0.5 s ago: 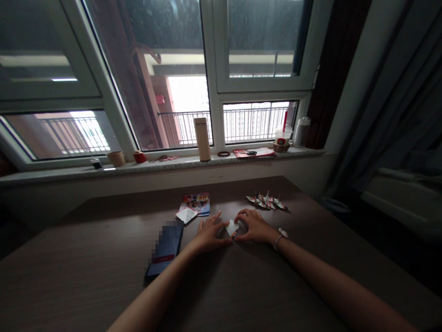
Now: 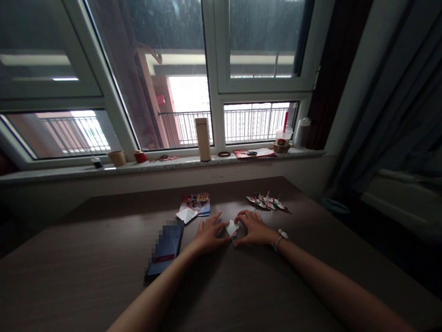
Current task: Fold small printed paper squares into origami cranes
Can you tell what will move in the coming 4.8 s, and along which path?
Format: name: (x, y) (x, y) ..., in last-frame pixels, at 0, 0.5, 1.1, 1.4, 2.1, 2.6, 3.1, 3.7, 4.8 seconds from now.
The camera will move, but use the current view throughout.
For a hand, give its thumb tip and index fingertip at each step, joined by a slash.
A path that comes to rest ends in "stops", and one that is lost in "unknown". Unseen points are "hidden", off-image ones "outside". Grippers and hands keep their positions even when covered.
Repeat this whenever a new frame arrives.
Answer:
left hand: (231, 240)/(229, 224) (230, 237)/(229, 224) (225, 227)/(227, 226) (224, 225)/(225, 225) (226, 228)/(227, 224) (227, 231)/(229, 226) stops
right hand: (236, 248)/(234, 224) (238, 231)/(236, 225) (238, 223)/(237, 224) (237, 220)/(237, 222) (236, 222)/(236, 222) (236, 225)/(234, 225) (235, 229)/(233, 227) (236, 230)/(231, 229) (237, 227)/(239, 229)

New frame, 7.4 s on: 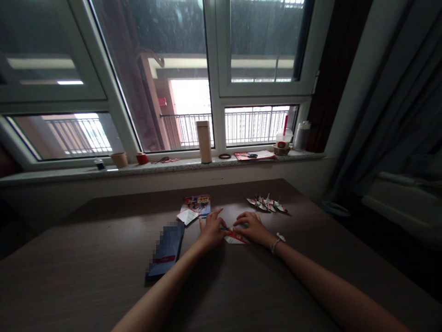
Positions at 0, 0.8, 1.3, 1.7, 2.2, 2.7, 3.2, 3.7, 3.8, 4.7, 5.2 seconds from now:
red and white folded origami paper: (233, 236) (232, 220) (233, 225) (234, 227) stops
left hand: (225, 231)/(226, 229) (223, 222)/(224, 218) (228, 227)/(226, 221) (229, 228)/(231, 224) (230, 232)/(230, 227) (228, 229)/(229, 227) (227, 224)/(228, 226) (226, 226)/(227, 222) (227, 227)/(229, 223) (227, 227)/(228, 226) (229, 228)/(231, 226)
right hand: (233, 230)/(234, 227) (241, 223)/(241, 224) (239, 226)/(235, 226) (238, 230)/(236, 227) (240, 230)/(236, 228) (239, 228)/(237, 228) (240, 224)/(237, 223) (238, 221)/(237, 219) (237, 222)/(236, 222) (236, 224)/(233, 226) (236, 225)/(233, 225)

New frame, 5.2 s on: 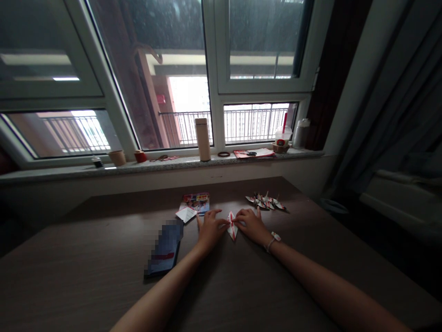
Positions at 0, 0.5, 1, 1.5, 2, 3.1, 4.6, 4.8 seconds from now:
right hand: (235, 223)/(231, 223) (234, 228)/(232, 227) (235, 227)/(236, 226) (236, 226)/(239, 226) (237, 226)/(238, 226) (237, 228)/(240, 228) (237, 226)/(236, 227) (236, 228)/(236, 227)

